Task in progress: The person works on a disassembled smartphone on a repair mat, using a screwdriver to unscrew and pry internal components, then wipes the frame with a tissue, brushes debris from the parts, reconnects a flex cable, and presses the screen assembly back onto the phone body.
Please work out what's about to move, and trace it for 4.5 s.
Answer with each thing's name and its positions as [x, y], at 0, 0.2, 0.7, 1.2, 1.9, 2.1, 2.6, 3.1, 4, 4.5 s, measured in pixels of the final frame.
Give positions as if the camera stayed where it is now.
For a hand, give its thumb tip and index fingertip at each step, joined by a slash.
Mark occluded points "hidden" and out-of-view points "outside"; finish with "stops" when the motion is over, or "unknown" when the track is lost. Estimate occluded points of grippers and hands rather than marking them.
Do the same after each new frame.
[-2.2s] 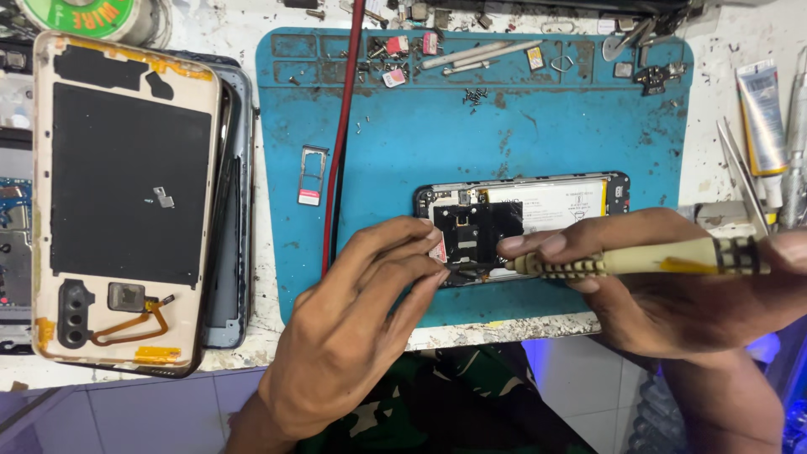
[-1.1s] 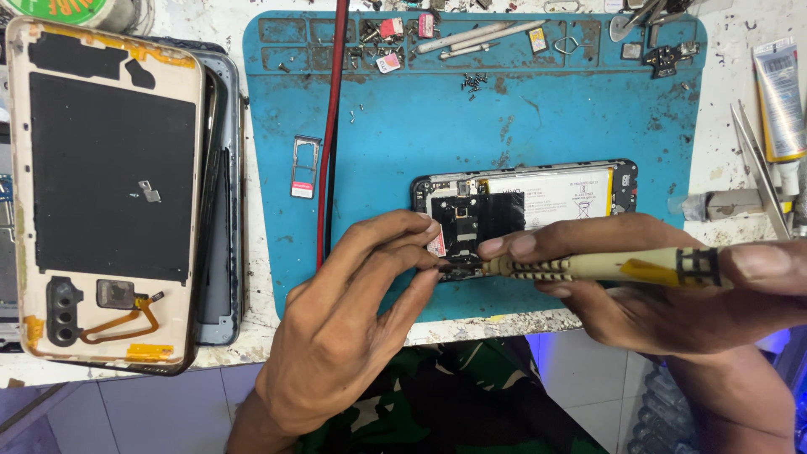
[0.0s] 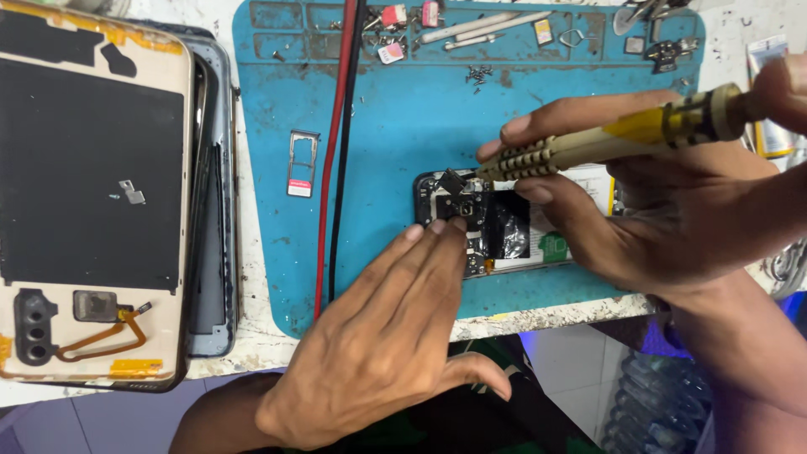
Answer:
cream precision screwdriver with black grip marks: [599, 144] [552, 181] [530, 233] [490, 185] [498, 197] [504, 195] [495, 199] [502, 201] [623, 154] [617, 250]
left hand: [515, 391]/[444, 245] [508, 376]/[443, 248] [494, 368]/[440, 252] [520, 388]/[448, 259] [581, 402]/[505, 268] [579, 401]/[502, 269] [565, 401]/[491, 269] [561, 394]/[484, 269] [446, 302]/[414, 253] [449, 298]/[432, 257]
right hand: [535, 182]/[553, 128] [499, 186]/[513, 144] [477, 233]/[477, 193] [476, 243]/[477, 176] [504, 203]/[544, 148] [510, 196]/[562, 139] [457, 235]/[494, 188] [476, 203]/[572, 119] [558, 175]/[589, 113] [562, 255]/[643, 206]

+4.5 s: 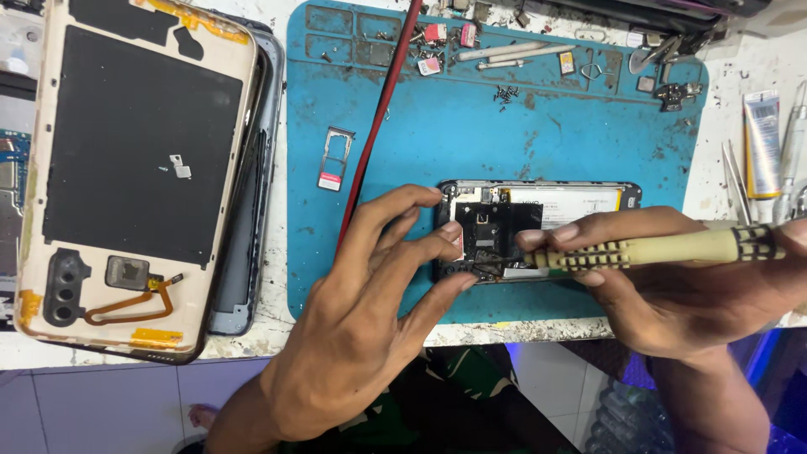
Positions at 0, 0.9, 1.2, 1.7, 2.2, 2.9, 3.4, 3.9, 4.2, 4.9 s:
cream precision screwdriver with black grip marks: [649, 251] [631, 265] [622, 281] [670, 308] [646, 320] [605, 350] [597, 339] [589, 364] [592, 336] [599, 347]
left hand: [463, 290]/[452, 241] [449, 285]/[443, 261] [446, 286]/[446, 255] [478, 330]/[465, 261] [492, 360]/[462, 266] [486, 358]/[459, 260] [486, 360]/[459, 257] [481, 355]/[458, 254] [487, 354]/[458, 252] [484, 369]/[458, 255]
right hand: [583, 258]/[690, 199] [582, 282]/[571, 248] [550, 288]/[533, 246] [583, 313]/[587, 274] [577, 335]/[581, 294] [564, 384]/[549, 301] [588, 399]/[599, 319] [556, 409]/[604, 384] [596, 366]/[616, 325] [564, 390]/[606, 350]

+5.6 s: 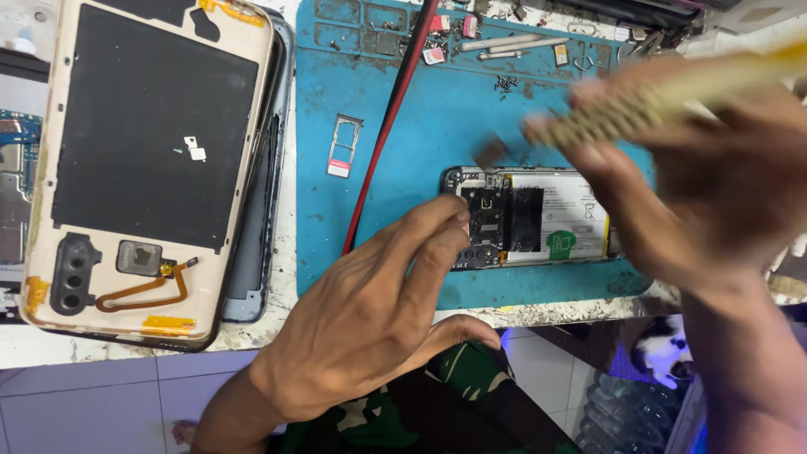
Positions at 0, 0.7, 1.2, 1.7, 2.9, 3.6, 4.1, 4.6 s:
cream precision screwdriver with black grip marks: [662, 101] [590, 7] [635, 199] [661, 197] [627, 237] [649, 250] [596, 279] [563, 344]
left hand: [488, 342]/[454, 223] [475, 280]/[430, 216] [458, 271]/[437, 222] [450, 254]/[440, 233] [446, 261]/[435, 240] [470, 295]/[449, 220] [474, 312]/[462, 225] [474, 306]/[460, 221]
right hand: [589, 144]/[599, 109] [569, 44]/outside [580, 221]/[673, 145] [587, 220]/[616, 161] [539, 249]/[531, 220] [578, 267]/[575, 222] [548, 296]/[541, 254] [512, 340]/[514, 272]

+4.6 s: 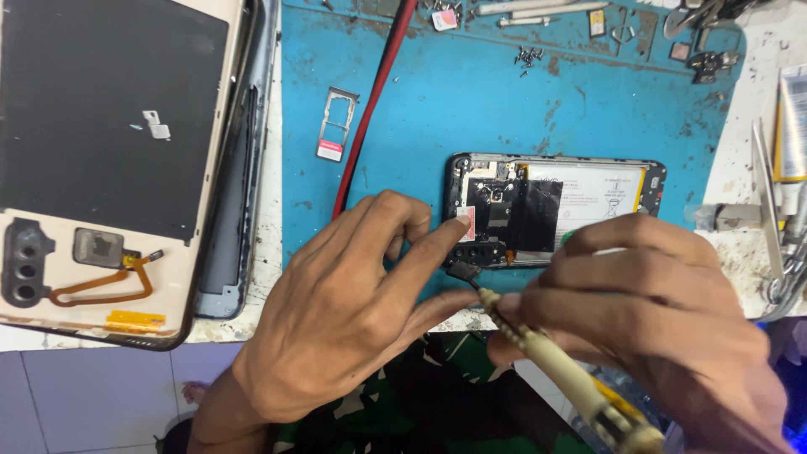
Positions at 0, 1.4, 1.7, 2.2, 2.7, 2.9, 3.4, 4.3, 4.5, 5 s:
cream precision screwdriver with black grip marks: [561, 368] [564, 311] [559, 324] [669, 64] outside [670, 41] [609, 118] [620, 231] [607, 262] [605, 263]
left hand: [468, 309]/[458, 216] [449, 294]/[455, 222] [448, 294]/[459, 216] [462, 294]/[428, 235] [456, 288]/[421, 242] [442, 259]/[416, 228] [429, 251]/[428, 213] [428, 257]/[422, 231] [426, 252]/[417, 229] [430, 251]/[424, 219]
right hand: [504, 355]/[511, 282] [579, 358]/[483, 265] [676, 405]/[572, 328] [604, 110]/[642, 64] [549, 38]/outside [631, 78]/outside [578, 157]/[730, 39] [529, 248]/[519, 206] [545, 265]/[519, 222] [553, 298]/[533, 238]

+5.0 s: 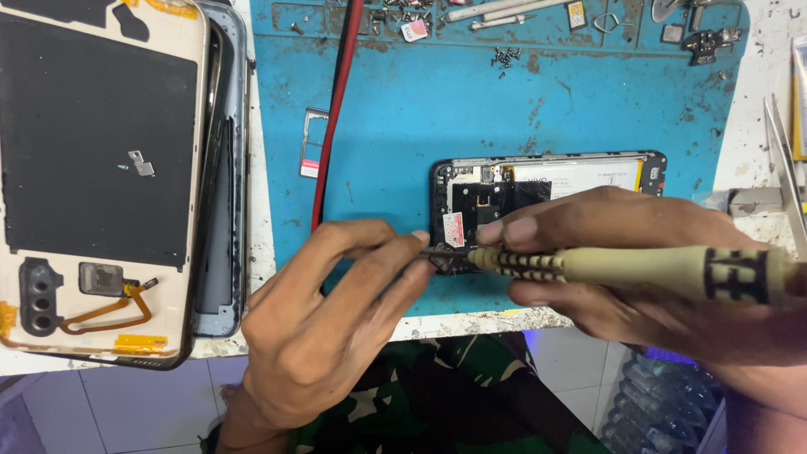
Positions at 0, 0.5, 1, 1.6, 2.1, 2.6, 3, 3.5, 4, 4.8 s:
cream precision screwdriver with black grip marks: [605, 266] [678, 244] [643, 266] [627, 271] [549, 324] [522, 298] [504, 282] [508, 276] [502, 282] [596, 238]
left hand: [423, 262]/[411, 232] [465, 311]/[452, 236] [461, 301]/[434, 218] [466, 299]/[439, 220] [456, 287]/[439, 217] [455, 294]/[442, 218] [451, 292]/[438, 221] [450, 294]/[437, 218] [448, 291]/[434, 224] [455, 299]/[447, 221]
right hand: [553, 303]/[528, 243] [606, 255]/[599, 193] [595, 284]/[575, 231] [544, 280]/[533, 242] [550, 340]/[532, 298] [460, 302]/[451, 268] [517, 310]/[496, 279] [499, 323]/[526, 272] [491, 318]/[508, 272] [551, 269]/[515, 219]

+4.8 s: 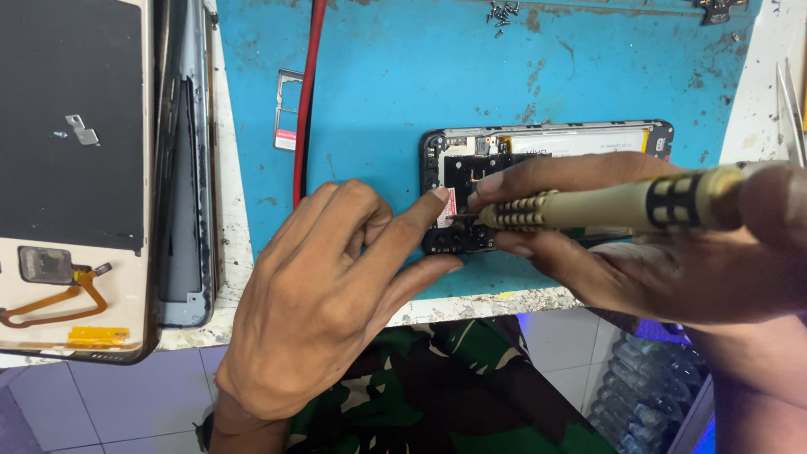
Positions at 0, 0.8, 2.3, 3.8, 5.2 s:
cream precision screwdriver with black grip marks: [599, 208] [595, 225] [540, 244] [535, 230] outside
left hand: [447, 277]/[438, 192] [447, 275]/[437, 194] [445, 273]/[441, 192] [442, 273]/[440, 188] [327, 317]/[288, 306]
right hand: [550, 242]/[511, 190] [519, 253]/[514, 212] [582, 324]/[582, 239] [520, 279]/[547, 205] [587, 260]/[650, 126]

